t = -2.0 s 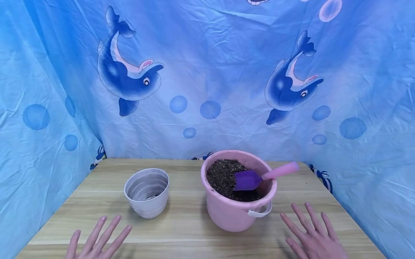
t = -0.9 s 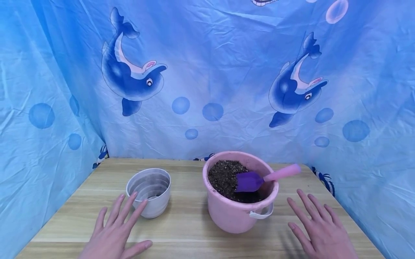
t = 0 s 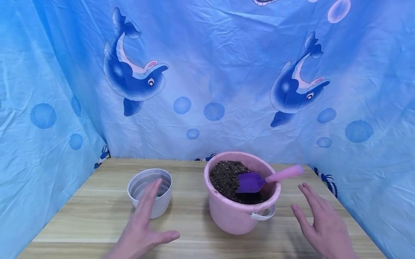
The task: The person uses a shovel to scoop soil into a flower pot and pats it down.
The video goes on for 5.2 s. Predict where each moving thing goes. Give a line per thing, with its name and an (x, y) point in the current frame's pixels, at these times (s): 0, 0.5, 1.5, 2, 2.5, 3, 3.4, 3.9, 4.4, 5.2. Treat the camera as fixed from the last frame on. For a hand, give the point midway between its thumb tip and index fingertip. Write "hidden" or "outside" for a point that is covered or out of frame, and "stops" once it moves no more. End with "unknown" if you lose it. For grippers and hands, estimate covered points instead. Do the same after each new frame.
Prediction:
left hand: (166, 208) (179, 198) (201, 181) (209, 176) (215, 176) stops
right hand: (294, 196) (297, 189) (291, 177) (286, 173) (276, 170) (275, 168) (277, 168) (277, 167) (280, 164) (277, 172)

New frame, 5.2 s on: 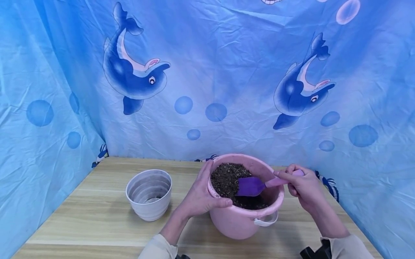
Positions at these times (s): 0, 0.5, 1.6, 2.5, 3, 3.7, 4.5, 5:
purple shovel with pink handle: (266, 185) (266, 185) (265, 184) (264, 183) (263, 183) (258, 183) stops
right hand: (281, 177) (275, 180) (275, 180) (270, 180) (271, 180) (265, 179) stops

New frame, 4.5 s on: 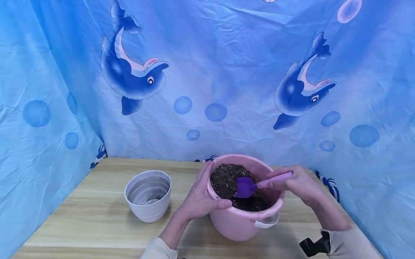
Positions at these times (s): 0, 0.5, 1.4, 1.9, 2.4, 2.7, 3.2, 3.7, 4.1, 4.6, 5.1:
purple shovel with pink handle: (258, 186) (257, 185) (250, 184) (248, 183) (249, 182) (252, 183) (258, 183) (262, 181) (264, 176) (254, 172) (233, 169)
right hand: (263, 184) (264, 183) (256, 182) (255, 181) (256, 181) (259, 182) (265, 183) (270, 182) (271, 175) (263, 171) (239, 167)

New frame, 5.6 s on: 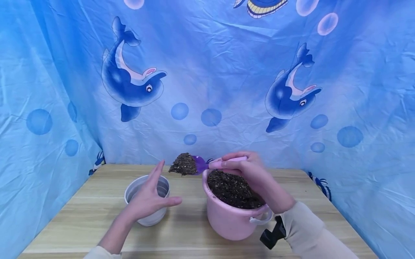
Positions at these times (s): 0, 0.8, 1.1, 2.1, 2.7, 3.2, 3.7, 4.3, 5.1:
purple shovel with pink handle: (211, 165) (181, 171) (176, 173) (172, 177) (173, 179) (180, 175) (195, 166) (212, 163) (239, 164)
right hand: (217, 163) (185, 168) (179, 170) (169, 176) (169, 178) (179, 173) (198, 163) (215, 160) (245, 162)

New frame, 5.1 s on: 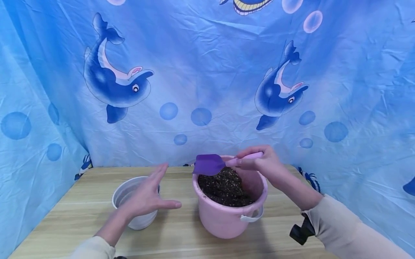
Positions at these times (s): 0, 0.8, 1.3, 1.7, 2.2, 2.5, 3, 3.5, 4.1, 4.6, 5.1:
purple shovel with pink handle: (227, 163) (255, 168) (261, 174) (260, 177) (257, 179) (256, 179) (254, 177) (250, 174) (244, 180) (243, 187) (242, 187)
left hand: (169, 184) (192, 180) (201, 180) stops
right hand: (233, 162) (262, 167) (267, 173) (264, 177) (257, 179) (258, 179) (258, 177) (255, 175) (252, 181) (252, 186) (247, 182)

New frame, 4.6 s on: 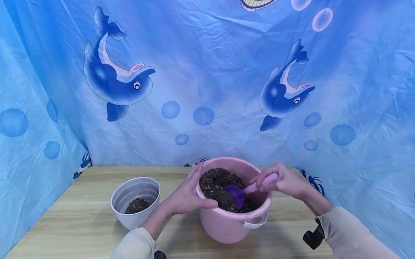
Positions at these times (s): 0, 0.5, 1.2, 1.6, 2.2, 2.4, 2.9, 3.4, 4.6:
purple shovel with pink handle: (247, 190) (245, 190) (243, 188) (242, 185) (240, 184) (239, 185) (241, 182) (246, 181) (253, 183)
right hand: (256, 190) (251, 185) (249, 186) (249, 182) (246, 182) (244, 182) (246, 178) (253, 178) (261, 180)

